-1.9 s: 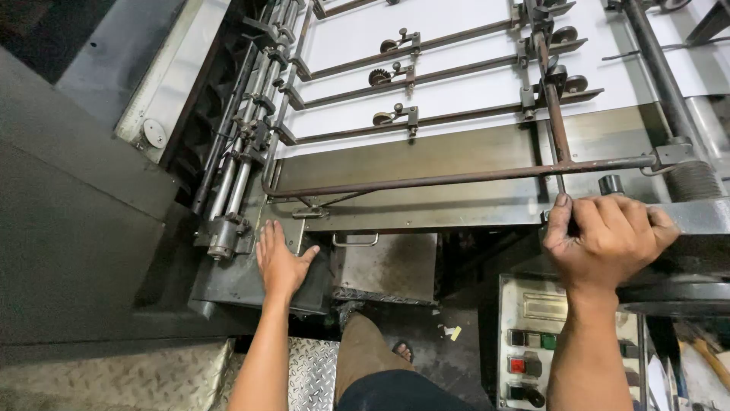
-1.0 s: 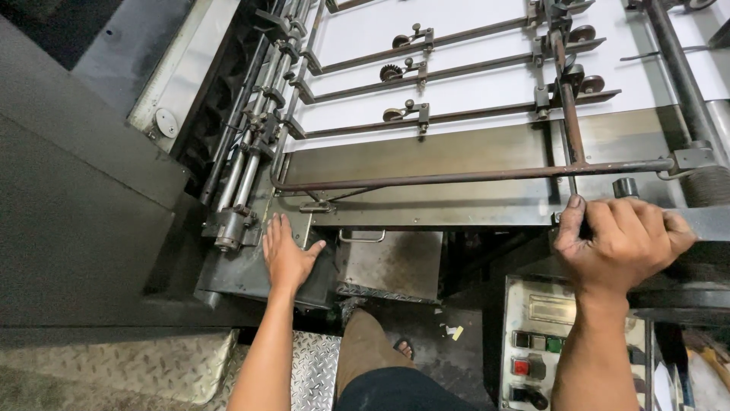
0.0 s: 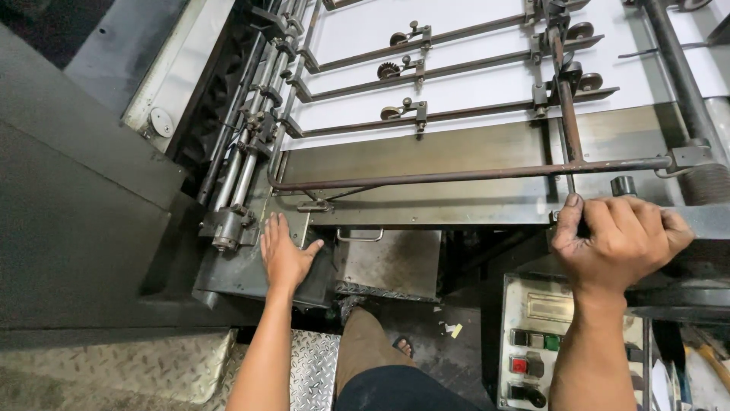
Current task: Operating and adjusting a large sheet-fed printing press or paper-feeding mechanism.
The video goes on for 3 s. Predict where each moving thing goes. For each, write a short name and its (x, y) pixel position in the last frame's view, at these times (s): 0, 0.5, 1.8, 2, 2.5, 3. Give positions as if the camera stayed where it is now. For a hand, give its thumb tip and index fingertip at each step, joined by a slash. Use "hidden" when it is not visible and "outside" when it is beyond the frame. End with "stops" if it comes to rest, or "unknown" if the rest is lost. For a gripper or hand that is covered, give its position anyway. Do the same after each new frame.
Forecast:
right hand: (587, 212)/(587, 224) (587, 211)/(588, 224) (599, 201)/(607, 219) stops

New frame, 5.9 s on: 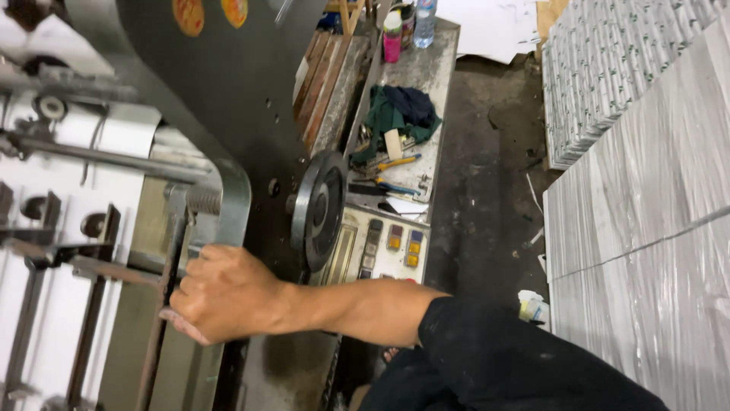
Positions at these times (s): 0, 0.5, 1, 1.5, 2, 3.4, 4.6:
right hand: (167, 315)/(203, 304) (156, 329)/(194, 321) (123, 361)/(166, 348) (139, 358)/(181, 338) (174, 273)/(187, 257) (169, 365)/(199, 355) (163, 386)/(190, 376)

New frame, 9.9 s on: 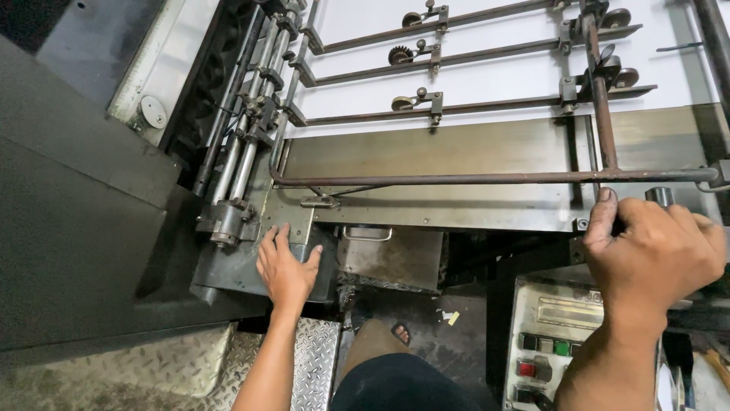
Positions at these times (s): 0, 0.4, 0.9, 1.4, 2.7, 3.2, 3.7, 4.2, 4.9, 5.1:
right hand: (621, 215)/(624, 236) (621, 214)/(622, 234) (617, 211)/(624, 231) (625, 198)/(636, 220) (627, 198)/(637, 224) (608, 204)/(616, 229) (610, 221)/(616, 242) stops

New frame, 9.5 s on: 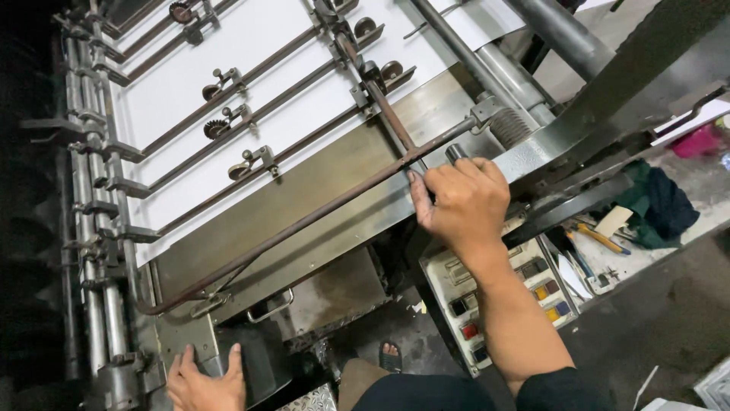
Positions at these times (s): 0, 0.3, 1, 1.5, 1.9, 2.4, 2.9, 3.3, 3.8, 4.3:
left hand: (237, 349)/(190, 353) (237, 347)/(191, 351) (236, 348)/(190, 352) (235, 350)/(185, 350) (230, 355)/(179, 357) (226, 357)/(174, 359) stops
right hand: (414, 171)/(434, 188) (414, 172)/(434, 188) (412, 173)/(432, 188) (410, 177)/(429, 192) (412, 181)/(431, 198) (422, 188)/(434, 198) (424, 188)/(438, 203) stops

